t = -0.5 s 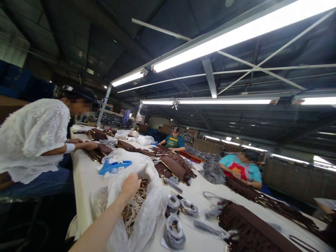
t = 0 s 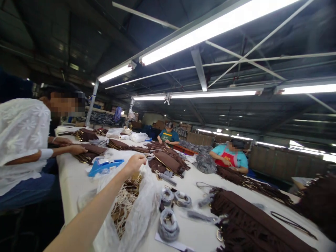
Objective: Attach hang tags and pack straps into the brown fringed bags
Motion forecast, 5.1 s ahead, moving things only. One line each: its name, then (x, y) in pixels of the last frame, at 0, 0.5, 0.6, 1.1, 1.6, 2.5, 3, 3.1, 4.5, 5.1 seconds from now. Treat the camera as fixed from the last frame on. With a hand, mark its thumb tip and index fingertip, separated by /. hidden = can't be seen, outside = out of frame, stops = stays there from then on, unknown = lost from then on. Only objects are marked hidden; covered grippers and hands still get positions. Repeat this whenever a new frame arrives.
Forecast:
left hand: (149, 160)/(145, 165) (270, 244)/(259, 250) outside outside outside outside outside outside outside outside

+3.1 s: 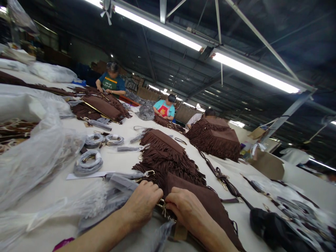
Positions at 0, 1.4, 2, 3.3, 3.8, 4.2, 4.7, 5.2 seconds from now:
brown hang tag with string: (181, 231) (183, 228) (179, 220) (179, 226) (179, 226) (179, 225) (174, 190) (167, 193)
left hand: (154, 200)/(158, 203) (155, 199)/(154, 205) (161, 194)/(158, 193) (162, 197)/(159, 200) (162, 198)/(159, 201) (161, 202)/(159, 200) (162, 191)/(157, 190) (159, 189)/(154, 191)
right hand: (168, 205)/(168, 212) (172, 205)/(168, 203) (165, 198)/(163, 203) (166, 200)/(168, 206) (166, 200)/(168, 206) (169, 198)/(170, 199) (178, 195)/(171, 187) (172, 194)/(171, 200)

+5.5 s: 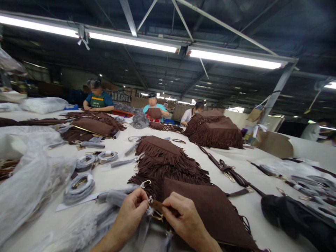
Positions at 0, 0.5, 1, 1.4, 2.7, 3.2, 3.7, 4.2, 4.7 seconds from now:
brown fringed bag: (207, 211) (207, 211) (207, 211) (207, 211) (207, 226) (195, 191) (182, 237) stops
brown fringed bag: hidden hidden hidden hidden hidden (219, 180) (193, 205) (187, 198) (177, 182)
brown hang tag with string: (158, 206) (153, 214) (134, 188) (133, 191) hidden hidden hidden hidden hidden
left hand: (150, 201)/(146, 204) (153, 212)/(155, 218) (135, 186)/(126, 196) (136, 185)/(136, 193) (192, 242)/(197, 242) (165, 161)/(164, 154) (120, 167)/(122, 170) (148, 189)/(151, 186) (155, 183)/(154, 187)
right hand: (165, 207)/(165, 217) (162, 215)/(161, 221) (168, 194)/(165, 201) (179, 232)/(170, 207) unknown

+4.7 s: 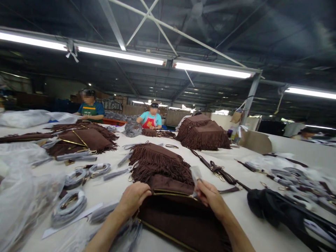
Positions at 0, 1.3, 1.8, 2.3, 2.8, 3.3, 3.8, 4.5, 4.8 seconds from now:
brown fringed bag: (171, 188) (184, 205) (184, 205) (184, 205) (184, 205) (184, 205) (184, 205) (181, 200) (178, 199)
clear packet of plastic fasteners: hidden outside outside outside outside outside (73, 250) hidden hidden
left hand: (150, 192)/(149, 196) (56, 214)/(67, 215) (57, 218)/(70, 214) outside/(87, 236) outside/(101, 251) outside/(83, 246) (128, 211)/(133, 207) (164, 227)/(172, 211) (161, 200)/(160, 208)
right hand: (198, 181)/(198, 192) (175, 206)/(171, 205) (173, 206)/(171, 207) (161, 211)/(158, 216) (108, 243)/outside (146, 209)/(146, 221) (150, 221)/(149, 235) (189, 185)/(182, 179) (198, 184)/(198, 194)

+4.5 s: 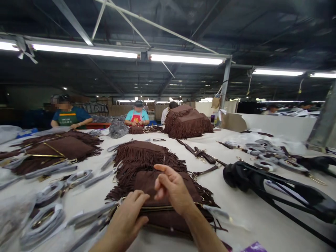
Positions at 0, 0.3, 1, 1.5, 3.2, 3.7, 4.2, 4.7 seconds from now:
brown fringed bag: (160, 190) (160, 190) (161, 189) (158, 185) (168, 184) stops
coiled strap in grey wrap: (43, 223) (43, 223) (43, 223) (43, 223) (43, 223) (49, 199) (67, 198) (113, 199)
thin plastic loop fastener: (164, 162) hidden hidden hidden hidden hidden hidden (145, 182)
left hand: (143, 220)/(151, 203) (142, 195)/(142, 203) (145, 188)/(148, 191) (143, 190)/(152, 181) (149, 190)/(149, 189) (80, 184)/(79, 186) (85, 184)/(90, 186) (138, 179)/(140, 186)
right hand: (157, 176)/(154, 171) (168, 173)/(170, 181) (163, 184)/(166, 192) (161, 189)/(160, 197) (150, 191)/(148, 194) unknown

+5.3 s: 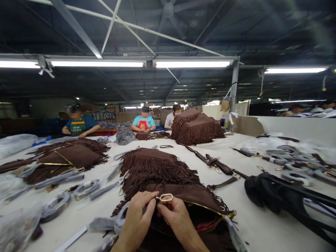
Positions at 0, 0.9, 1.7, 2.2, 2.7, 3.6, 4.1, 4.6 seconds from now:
coiled strap in grey wrap: (124, 218) (120, 219) (123, 217) (123, 218) (124, 217) (125, 216) (118, 217) (130, 213)
thin plastic loop fastener: (158, 200) (155, 206) (160, 203) (159, 201) (159, 204) (159, 204) (159, 206) (152, 216)
left hand: (155, 200)/(160, 200) (155, 195)/(156, 199) (158, 205)/(160, 212) (157, 203)/(159, 211) (155, 205)/(157, 213) (155, 206)/(157, 213) (148, 200)/(152, 205) (131, 213)/(140, 210)
right hand: (157, 204)/(160, 211) (159, 201)/(160, 201) (163, 201)/(164, 200) (161, 200)/(164, 202) (161, 204)/(162, 208) (163, 205)/(161, 211) (163, 197)/(164, 201) (156, 214)/(156, 218)

